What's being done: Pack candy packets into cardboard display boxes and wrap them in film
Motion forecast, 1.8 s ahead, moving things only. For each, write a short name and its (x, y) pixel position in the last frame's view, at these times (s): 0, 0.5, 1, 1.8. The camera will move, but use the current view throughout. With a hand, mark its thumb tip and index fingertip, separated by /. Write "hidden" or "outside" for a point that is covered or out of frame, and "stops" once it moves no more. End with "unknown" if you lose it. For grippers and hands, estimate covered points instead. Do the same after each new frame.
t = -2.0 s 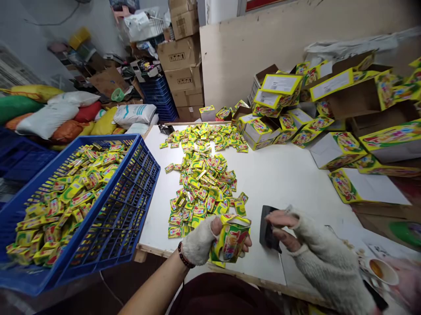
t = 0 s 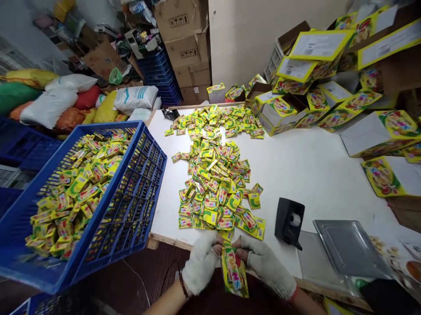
open cardboard display box: (282, 114) (282, 114) (282, 114) (297, 121)
left hand: (218, 241)/(222, 243) (182, 154)/(182, 155) (215, 145)/(213, 145) (267, 169)/(267, 155)

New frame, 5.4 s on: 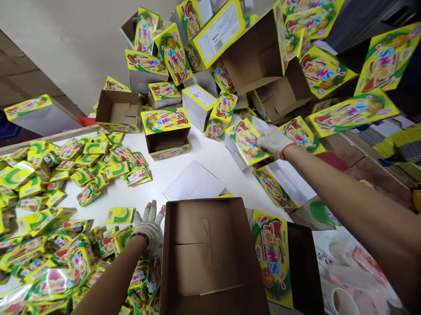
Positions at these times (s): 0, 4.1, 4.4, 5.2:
yellow cardboard display box: (249, 143) hidden hidden (259, 305)

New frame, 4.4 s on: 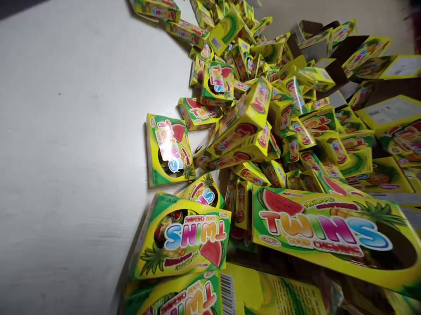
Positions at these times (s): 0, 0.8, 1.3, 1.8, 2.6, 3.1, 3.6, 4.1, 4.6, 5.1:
open cardboard display box: (329, 236) (329, 236) (329, 236) (329, 236) outside outside outside stops

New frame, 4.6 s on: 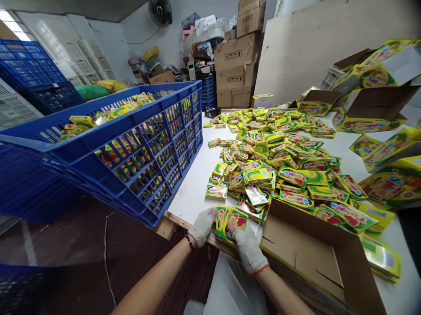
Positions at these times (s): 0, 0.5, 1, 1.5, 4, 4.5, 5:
open cardboard display box: (312, 255) (312, 255) (312, 255) (312, 255) (332, 255) (338, 265) (334, 263)
stack of yellow candy packets: (230, 224) (229, 218) (215, 223) (219, 220) outside (316, 271) (310, 275)
left hand: (217, 207)/(218, 210) (219, 197)/(217, 201) (223, 195)/(218, 186) (214, 197)/(218, 199) (305, 271)/(305, 267) (298, 257)/(280, 236) (287, 257)/(274, 233)
right hand: (225, 219)/(228, 214) (228, 211)/(226, 208) (221, 232)/(214, 217) (216, 230)/(225, 199) outside (311, 271)/(315, 272) (296, 263)/(286, 255)

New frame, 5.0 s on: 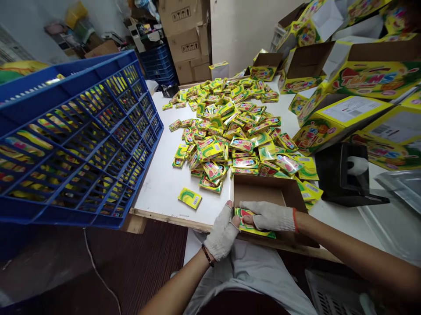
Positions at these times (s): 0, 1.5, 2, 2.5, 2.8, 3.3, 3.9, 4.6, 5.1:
stack of yellow candy packets: (253, 222) (259, 222) (257, 222) (263, 223) (251, 219) stops
stack of yellow candy packets: hidden hidden hidden hidden hidden (226, 166) (224, 160) (222, 163) (229, 148)
left hand: (235, 216)/(228, 199) (252, 219)/(263, 209) (251, 218)/(261, 209) (259, 220)/(264, 209) (208, 165)/(201, 149) (214, 170)/(223, 162) (212, 164)/(221, 153) (219, 151)/(224, 142) (219, 144)/(217, 149)
right hand: (241, 218)/(237, 213) (272, 214)/(270, 212) (267, 231)/(261, 224) (269, 233)/(260, 222) (273, 227)/(259, 214) (233, 157)/(231, 168) (239, 163)/(232, 164) (228, 162)/(226, 157) (223, 143)/(221, 144)

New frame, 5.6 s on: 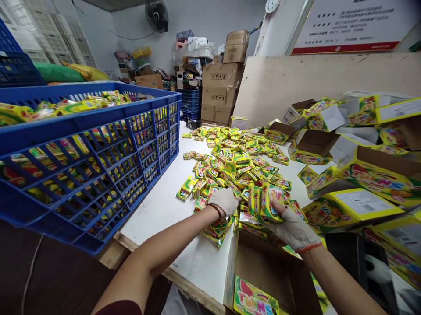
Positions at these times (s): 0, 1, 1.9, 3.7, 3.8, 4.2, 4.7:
open cardboard display box: (273, 280) (273, 280) (274, 290) (287, 298) stops
stack of yellow candy packets: (266, 203) (184, 243) (288, 278) (251, 269) stops
yellow-green candy packet: hidden hidden hidden (287, 258) (288, 255) (291, 294) (275, 281)
right hand: (269, 199)/(261, 196) (199, 258)/(189, 219) (283, 279)/(263, 256) (299, 262)/(299, 256) (306, 265)/(303, 257) (285, 283)/(281, 279) (277, 282)/(271, 271)

